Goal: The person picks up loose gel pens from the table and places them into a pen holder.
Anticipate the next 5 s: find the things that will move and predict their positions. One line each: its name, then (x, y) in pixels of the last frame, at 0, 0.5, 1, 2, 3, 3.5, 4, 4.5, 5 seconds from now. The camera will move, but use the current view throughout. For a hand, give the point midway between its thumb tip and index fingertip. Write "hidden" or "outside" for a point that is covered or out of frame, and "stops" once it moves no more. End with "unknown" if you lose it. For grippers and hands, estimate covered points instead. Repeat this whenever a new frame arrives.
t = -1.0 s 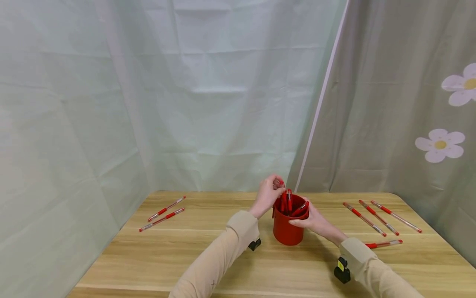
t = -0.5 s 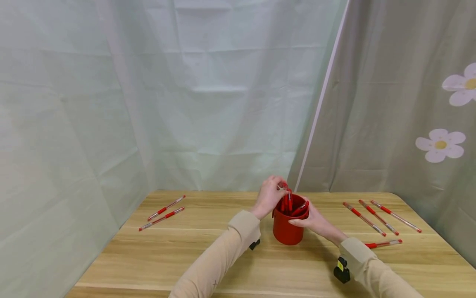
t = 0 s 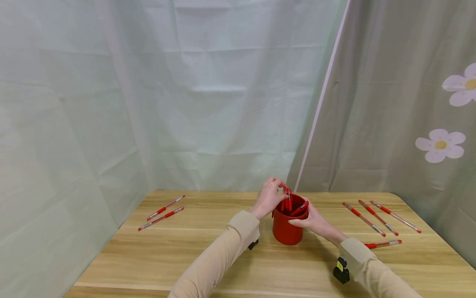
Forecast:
left hand: (280, 193) (278, 190) (275, 186) (253, 188) (223, 196) (212, 199) (194, 203) (180, 205) (173, 206)

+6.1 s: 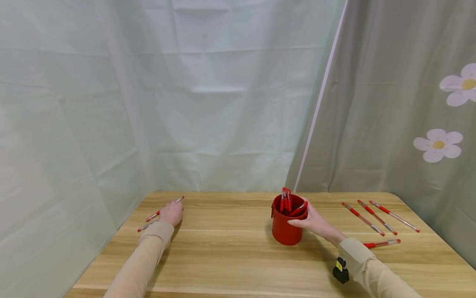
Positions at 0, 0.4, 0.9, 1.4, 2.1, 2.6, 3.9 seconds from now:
red gel pen: (150, 224) (150, 224) (149, 224) (145, 224) (189, 200) (194, 195) (205, 181)
left hand: (171, 211) (172, 212) (172, 213) (173, 210) (178, 203) (181, 198) (195, 183)

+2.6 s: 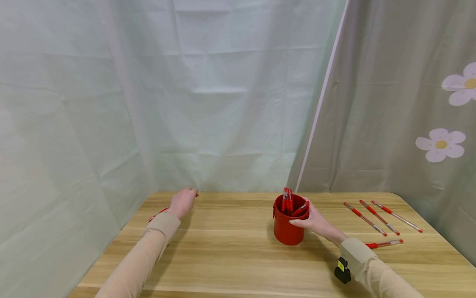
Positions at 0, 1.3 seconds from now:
red gel pen: (196, 195) (205, 181)
left hand: (183, 198) (197, 184)

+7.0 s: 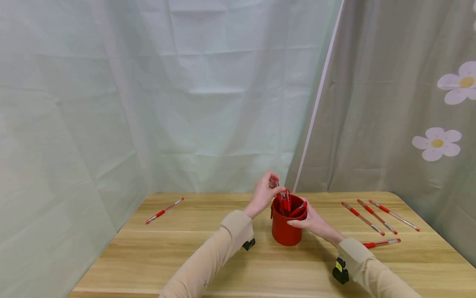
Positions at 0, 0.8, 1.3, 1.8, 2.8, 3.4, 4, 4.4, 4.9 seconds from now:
left hand: (274, 185) (276, 193) (275, 197) (276, 198) (270, 189) (248, 181) (228, 183) (216, 185) (202, 187)

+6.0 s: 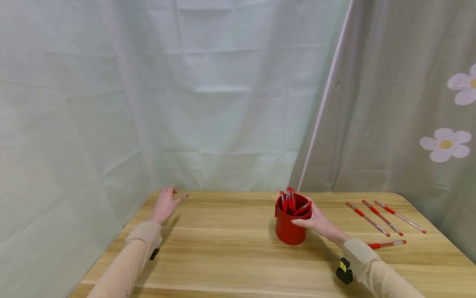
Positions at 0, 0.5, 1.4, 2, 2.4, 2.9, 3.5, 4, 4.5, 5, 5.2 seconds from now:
red gel pen: (182, 199) (182, 199) (170, 205) (167, 206) (168, 207) (169, 208) (167, 203) (170, 199) (175, 198) (190, 192) (196, 189)
left hand: (171, 195) (160, 205) (156, 211) (153, 214) (154, 214) (153, 216) (152, 210) (155, 203) (161, 199) (175, 192) (180, 191)

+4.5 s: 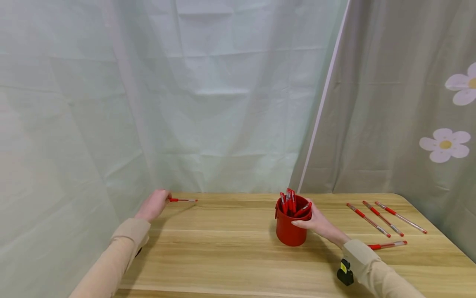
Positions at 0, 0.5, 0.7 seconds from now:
red gel pen: (176, 200) (190, 196) (195, 193)
left hand: (162, 202) (176, 195) (181, 193)

